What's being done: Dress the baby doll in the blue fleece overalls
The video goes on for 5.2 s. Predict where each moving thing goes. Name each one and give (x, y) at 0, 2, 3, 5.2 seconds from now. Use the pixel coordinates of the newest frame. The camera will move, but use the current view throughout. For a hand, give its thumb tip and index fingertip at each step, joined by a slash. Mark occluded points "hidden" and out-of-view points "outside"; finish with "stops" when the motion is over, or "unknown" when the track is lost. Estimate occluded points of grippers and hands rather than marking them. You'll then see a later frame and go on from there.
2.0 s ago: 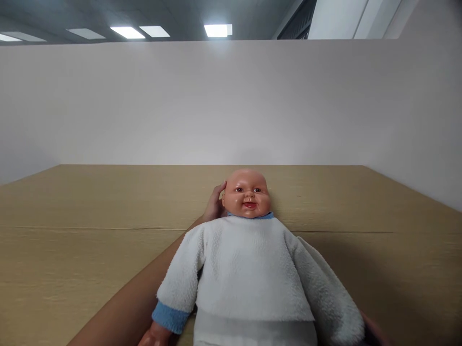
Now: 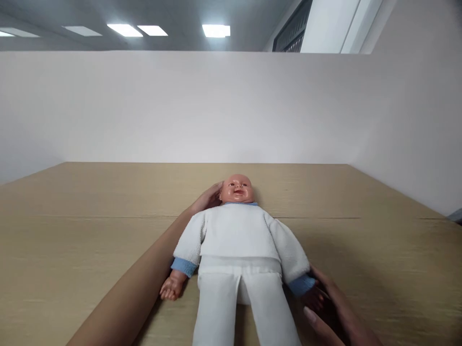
baby doll in white outfit: (239, 252) (241, 282) stops

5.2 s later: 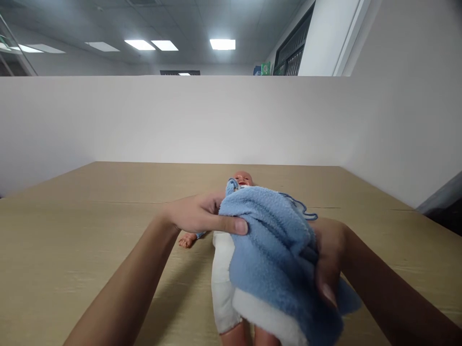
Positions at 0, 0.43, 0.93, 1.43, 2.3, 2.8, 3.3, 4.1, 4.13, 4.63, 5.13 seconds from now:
blue fleece overalls: (278, 259) (269, 237) (268, 246) (253, 321) (243, 295) (238, 322) (237, 314) (241, 289) (241, 289) (250, 296) (255, 299)
left hand: (246, 229)/(250, 225) (240, 260)/(267, 235) (247, 249)/(255, 238) (242, 316)/(239, 293) (230, 303)/(228, 286) (219, 331)/(221, 313) (210, 321)/(209, 296) (210, 282)/(215, 268) (211, 284)/(216, 269) (205, 291)/(210, 262) (260, 289)/(255, 264)
right hand: (353, 326)/(283, 281) (290, 235)/(255, 225) (287, 310)/(243, 241) (261, 321)/(244, 289) (253, 301)/(250, 298) (246, 322)/(234, 300) (248, 318)/(219, 279) (245, 313)/(228, 259) (247, 317)/(229, 258) (267, 288)/(252, 259) (277, 280)/(261, 256)

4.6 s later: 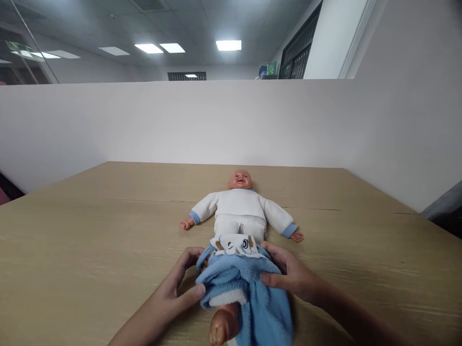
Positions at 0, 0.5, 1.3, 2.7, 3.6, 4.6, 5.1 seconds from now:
blue fleece overalls: (245, 286) (251, 289) (252, 287) (257, 284) (258, 272) (270, 321) (266, 320)
left hand: (206, 279)/(211, 256) (253, 280)/(252, 259) (242, 293)/(257, 271) (255, 293)/(261, 282) (256, 291)/(273, 273) (266, 318)/(269, 279) (260, 327)/(259, 277)
right hand: (262, 281)/(250, 255) (271, 273)/(258, 253) unknown

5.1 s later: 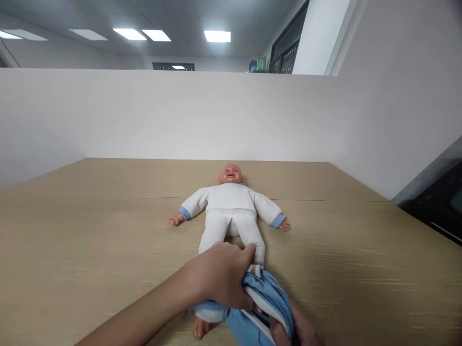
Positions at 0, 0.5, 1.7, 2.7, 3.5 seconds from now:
blue fleece overalls: (256, 306) (251, 294) (249, 274) (234, 269) (231, 241)
left hand: (251, 312)/(250, 266) (251, 306)/(253, 258) (238, 282)/(240, 271) (210, 244)/(210, 238) (222, 207)/(219, 200)

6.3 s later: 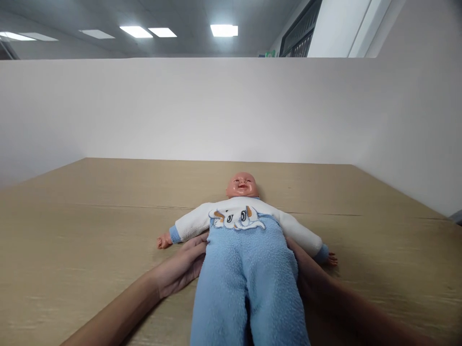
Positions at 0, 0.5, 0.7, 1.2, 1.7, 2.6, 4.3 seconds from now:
blue fleece overalls: (247, 269) (245, 269) (244, 269) (239, 269) (237, 268) (234, 263) (237, 260)
left hand: (219, 247)/(223, 239) (219, 247)/(227, 229) (206, 244)/(221, 228) (203, 232)/(203, 235) (205, 233)/(212, 226) (210, 220)/(211, 210) (212, 231)/(218, 226)

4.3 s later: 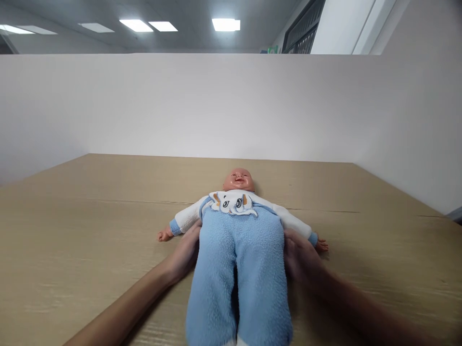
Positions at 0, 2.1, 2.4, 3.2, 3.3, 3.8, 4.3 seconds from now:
blue fleece overalls: (238, 252) (232, 260) (232, 258) (227, 262) (228, 262) (230, 261) (233, 262)
left hand: (213, 224)/(219, 219) (206, 225)/(197, 230) (201, 225)/(195, 226) (199, 214)/(202, 215) (199, 213)/(201, 217) (198, 210)/(201, 211) (199, 213)/(201, 212)
right hand: (276, 231)/(273, 240) (270, 230)/(265, 241) (271, 231)/(271, 241) (271, 229)/(263, 226) (270, 228)/(266, 233) (262, 208)/(265, 220) (198, 199)/(196, 192)

